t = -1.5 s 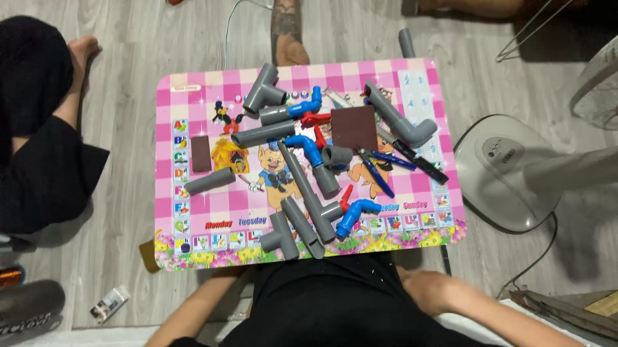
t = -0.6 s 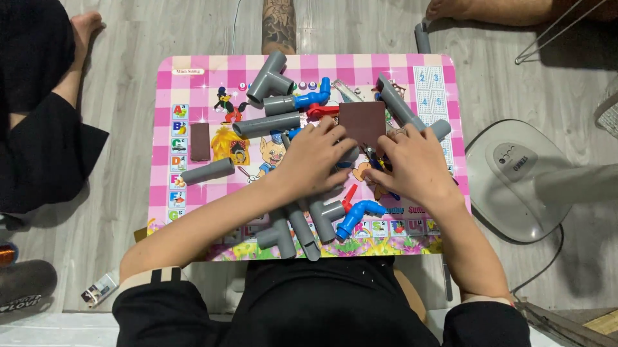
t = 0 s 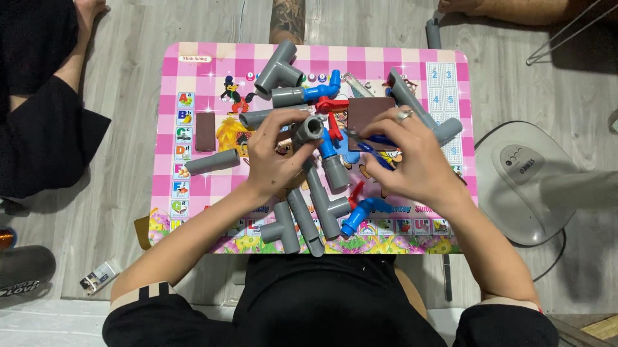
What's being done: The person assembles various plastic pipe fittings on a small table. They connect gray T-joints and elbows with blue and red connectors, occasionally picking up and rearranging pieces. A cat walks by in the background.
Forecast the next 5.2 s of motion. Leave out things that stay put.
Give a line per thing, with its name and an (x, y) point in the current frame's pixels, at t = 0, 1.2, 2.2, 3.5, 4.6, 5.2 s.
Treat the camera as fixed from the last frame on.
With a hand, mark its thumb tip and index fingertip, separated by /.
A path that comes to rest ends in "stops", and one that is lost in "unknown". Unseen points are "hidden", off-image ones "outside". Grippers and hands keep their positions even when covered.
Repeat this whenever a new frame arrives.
gray threaded pipe fitting: (307, 131) (312, 141) (321, 141) (315, 138) (320, 141) (321, 140)
blue-handled cutting pliers: (371, 146) (343, 140) (348, 145) stops
left hand: (319, 135)/(307, 112) (323, 142)/(309, 123) (325, 146)/(318, 126) (319, 147)/(314, 121) (323, 148)/(316, 126) (323, 147)/(321, 125)
right hand: (365, 153)/(364, 134) (337, 145)/(335, 122) (339, 144)/(341, 123) (342, 146)/(341, 122) (338, 141)/(336, 118) (338, 145)/(335, 117)

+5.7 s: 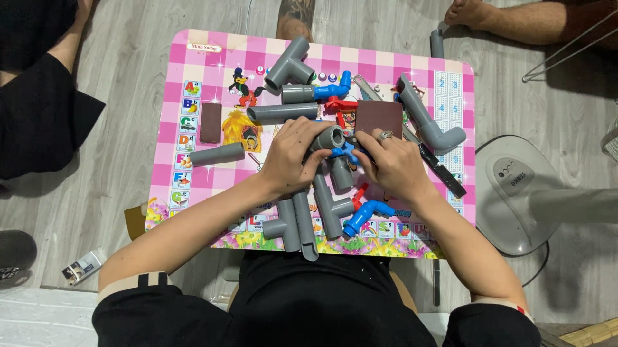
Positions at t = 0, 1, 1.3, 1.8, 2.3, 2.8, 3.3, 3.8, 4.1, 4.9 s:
gray threaded pipe fitting: (327, 140) (335, 144) (333, 142) (331, 142) (329, 144) (333, 149) (334, 147) (332, 150) (330, 148) (335, 151)
left hand: (333, 148)/(337, 121) (340, 152)/(340, 127) (339, 150)/(341, 123) (336, 151)/(340, 125) (332, 150)/(335, 129) (334, 156)/(335, 136) (341, 155)/(343, 129) (338, 158)/(342, 132) stops

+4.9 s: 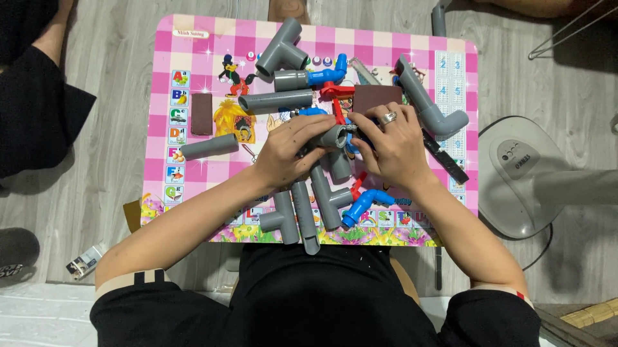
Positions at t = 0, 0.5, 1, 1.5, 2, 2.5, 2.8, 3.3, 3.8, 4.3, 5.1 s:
gray threaded pipe fitting: (329, 138) (325, 139) (328, 139) (325, 137) (326, 143) (316, 164) (312, 151) (323, 131) (325, 136) (324, 127) (330, 128)
blue-handled cutting pliers: (361, 137) (357, 140) (361, 140) (359, 136) (354, 144) (342, 160) (357, 150) (356, 136) (351, 140) (361, 137) (365, 139)
left hand: (331, 145)/(334, 121) (329, 149)/(333, 124) (332, 147)/(337, 121) (329, 147)/(334, 121) (342, 149)/(329, 124) (327, 165)/(319, 160) (329, 156)/(321, 142) (336, 141)/(331, 115) (337, 144)/(332, 115) (335, 139)/(330, 112) (334, 141)/(337, 108)
right hand: (351, 141)/(351, 115) (353, 143)/(358, 128) (349, 140)/(353, 119) (349, 136)/(358, 119) (344, 145)/(351, 124) (332, 167)/(338, 143) (346, 160)/(349, 132) (351, 137)/(348, 109) (353, 139)/(350, 116) (358, 139)/(355, 112) (351, 138)/(350, 114)

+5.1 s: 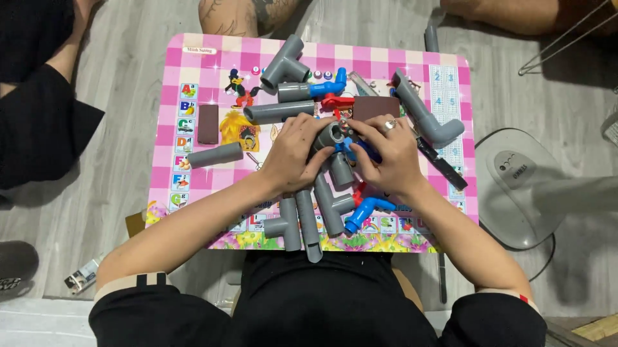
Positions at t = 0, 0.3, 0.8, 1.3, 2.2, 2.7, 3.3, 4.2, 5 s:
left hand: (334, 147)/(335, 117) (334, 146)/(337, 117) (336, 147)/(338, 115) (340, 153)/(333, 127) (333, 151)/(327, 132) (334, 141)/(327, 119) (337, 145)/(332, 118) (336, 148)/(332, 121) (337, 151)/(334, 126)
right hand: (349, 143)/(348, 122) (352, 140)/(350, 122) (348, 142)/(349, 118) (349, 146)/(343, 120) (348, 149)/(359, 136) (356, 139)/(367, 131) (349, 143)/(354, 118) (350, 143)/(352, 119) (348, 145)/(356, 128)

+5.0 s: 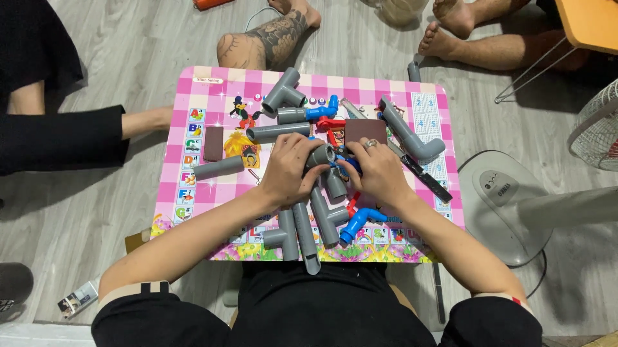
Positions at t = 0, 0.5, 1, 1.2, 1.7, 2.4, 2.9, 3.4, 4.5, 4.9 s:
gray threaded pipe fitting: (322, 155) (318, 155) (315, 160) (312, 143) (320, 150) (320, 149) (318, 144) (320, 148) stops
blue-handled cutting pliers: (350, 161) (348, 161) (351, 167) (361, 160) (358, 156) (355, 157) (363, 154) (359, 155) stops
left hand: (330, 164)/(327, 142) (322, 165)/(322, 146) (309, 159)/(321, 148) (315, 153)/(317, 133) (329, 158)/(327, 132) (327, 157)/(329, 136) (324, 150)/(324, 137) (323, 150)/(326, 137) (323, 155)/(325, 139) (326, 155)/(323, 138)
right hand: (340, 160)/(347, 145) (342, 165)/(350, 154) (340, 169)/(350, 154) (347, 162)/(355, 144) (348, 156)/(350, 128) (352, 154)/(352, 138) (347, 148)/(353, 127) (346, 150)/(350, 127) stops

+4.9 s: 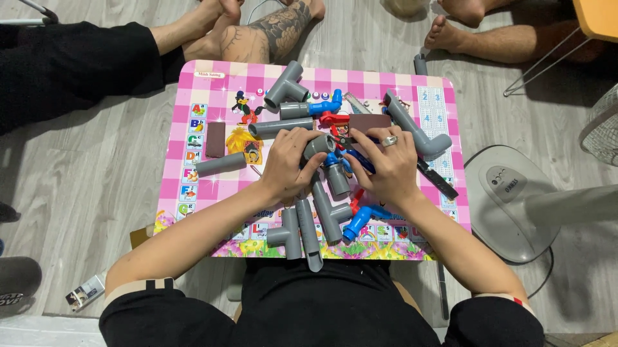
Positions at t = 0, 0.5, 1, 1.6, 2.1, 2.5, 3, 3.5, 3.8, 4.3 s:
gray threaded pipe fitting: (320, 147) (320, 147) (318, 142) (313, 129) (314, 128) (314, 128) (313, 130) (311, 130) stops
blue-handled cutting pliers: (358, 154) (356, 153) (362, 152) (367, 149) (356, 158) (352, 156) (348, 158) (347, 157) (341, 155) (354, 155)
left hand: (328, 153)/(326, 135) (328, 153)/(326, 136) (322, 146)/(321, 131) (313, 140)/(337, 124) (333, 141)/(332, 128) (332, 139)/(334, 133) (331, 142)/(334, 131) (328, 142)/(330, 126) (319, 136)/(329, 118) (310, 137)/(311, 107)
right hand: (348, 150)/(351, 128) (350, 150)/(351, 131) (352, 148)/(355, 131) (359, 148)/(363, 130) (348, 158)/(352, 140) (347, 158)/(351, 139) (343, 159)/(347, 140) (343, 159)/(346, 142) (342, 158)/(344, 139) (347, 151)/(350, 134)

